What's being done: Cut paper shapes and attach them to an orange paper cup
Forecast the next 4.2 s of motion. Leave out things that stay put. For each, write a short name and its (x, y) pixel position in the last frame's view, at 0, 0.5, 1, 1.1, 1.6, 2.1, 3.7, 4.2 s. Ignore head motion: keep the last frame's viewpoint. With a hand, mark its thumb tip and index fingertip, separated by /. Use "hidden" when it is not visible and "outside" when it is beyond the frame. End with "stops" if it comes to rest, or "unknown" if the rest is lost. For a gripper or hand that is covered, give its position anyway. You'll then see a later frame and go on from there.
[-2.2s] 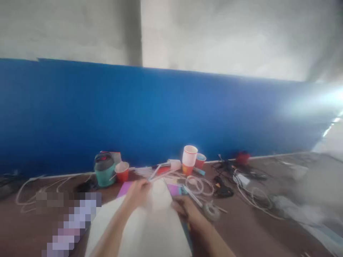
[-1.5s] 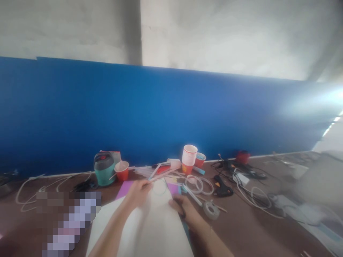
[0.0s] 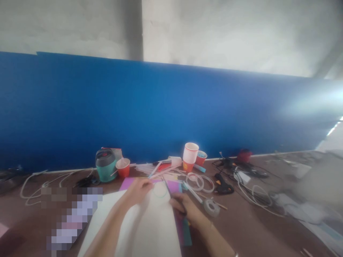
white paper sheet: (138, 226) (134, 226) (130, 227) (129, 227) (125, 227) (120, 229) hidden (146, 161)
left hand: (152, 184)/(151, 191) (151, 185)/(151, 192) (150, 187)/(150, 193) (150, 187)/(150, 193) (150, 188)/(149, 194) (153, 196)/(153, 201) unknown
right hand: (170, 200)/(174, 207) (170, 202)/(174, 208) (169, 205)/(172, 211) (170, 205)/(173, 211) (170, 208)/(175, 212) (170, 205)/(173, 206) (166, 197)/(168, 203) (167, 195)/(168, 203)

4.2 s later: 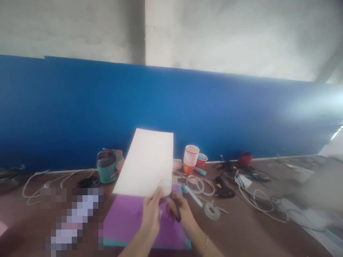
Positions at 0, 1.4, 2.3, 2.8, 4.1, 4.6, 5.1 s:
white paper sheet: (147, 163) (145, 162) (148, 160) (149, 160) (153, 160) (156, 161) (162, 161)
left hand: (164, 188)/(166, 189) (160, 189)/(162, 190) (157, 189)/(159, 191) (157, 188)/(158, 189) (157, 189)/(158, 188) (157, 191)/(158, 191) (155, 189)/(156, 188)
right hand: (167, 198)/(168, 206) (166, 201)/(169, 205) (166, 201)/(169, 205) (167, 202)/(170, 205) (172, 205)/(175, 209) (172, 207)/(177, 210) (171, 209)/(174, 212)

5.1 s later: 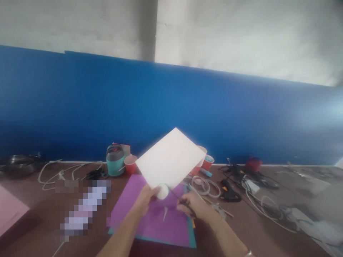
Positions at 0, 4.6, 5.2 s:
white paper sheet: (169, 159) (185, 172) (165, 158)
black-handled scissors: (181, 201) (192, 204) (203, 205)
left hand: (162, 186)/(162, 185) (165, 186)/(164, 191) (170, 186)/(172, 190)
right hand: (177, 207)/(179, 210) (188, 214)/(186, 211) (197, 211)/(192, 206)

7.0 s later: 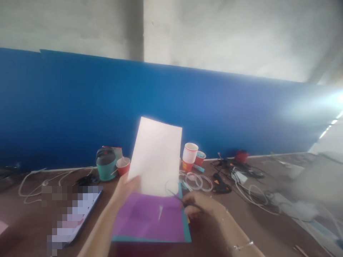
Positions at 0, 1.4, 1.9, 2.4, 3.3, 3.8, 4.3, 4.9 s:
white paper sheet: (156, 157) (159, 161) (160, 163) (160, 162) (159, 159) (158, 157) (157, 155) (155, 155)

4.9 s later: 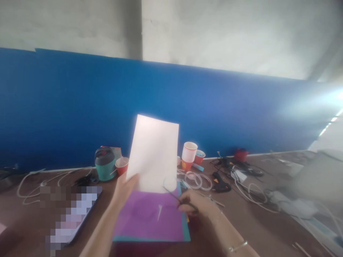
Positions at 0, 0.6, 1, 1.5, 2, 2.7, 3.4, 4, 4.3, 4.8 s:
black-handled scissors: (178, 200) (177, 199) (176, 196) (175, 195) (175, 195) (174, 192) (173, 190) (171, 188) stops
right hand: (178, 210)/(177, 210) (175, 209)/(176, 212) (173, 206)/(173, 207) (172, 205)/(171, 206) (172, 205)/(171, 205) (170, 199)/(170, 199) (168, 194)/(168, 195) (164, 191)/(166, 193) (164, 188)/(165, 191) (163, 187)/(165, 191)

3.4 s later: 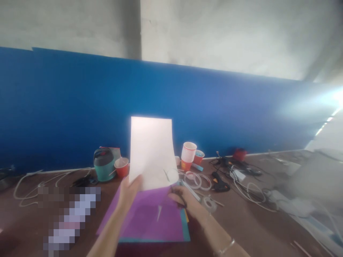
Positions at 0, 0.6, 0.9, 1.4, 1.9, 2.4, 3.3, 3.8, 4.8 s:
white paper sheet: (152, 153) (149, 152) (149, 152) (147, 152) (148, 153) (148, 154) (147, 155) (146, 156) (143, 157)
left hand: (141, 176)/(141, 173) (140, 175)/(138, 170) (140, 175)/(140, 173) (142, 176)/(142, 173) (144, 177)/(143, 175) (145, 178)/(144, 175) (148, 179)/(148, 177) (152, 181)/(152, 179) (153, 183)/(152, 180)
right hand: (168, 194)/(168, 195) (164, 192)/(166, 193) (164, 189)/(165, 192) (163, 187)/(165, 191) (163, 185)/(165, 189) (163, 185)/(166, 187) (166, 184)/(169, 186) (169, 183)/(170, 184) (170, 185)/(169, 184)

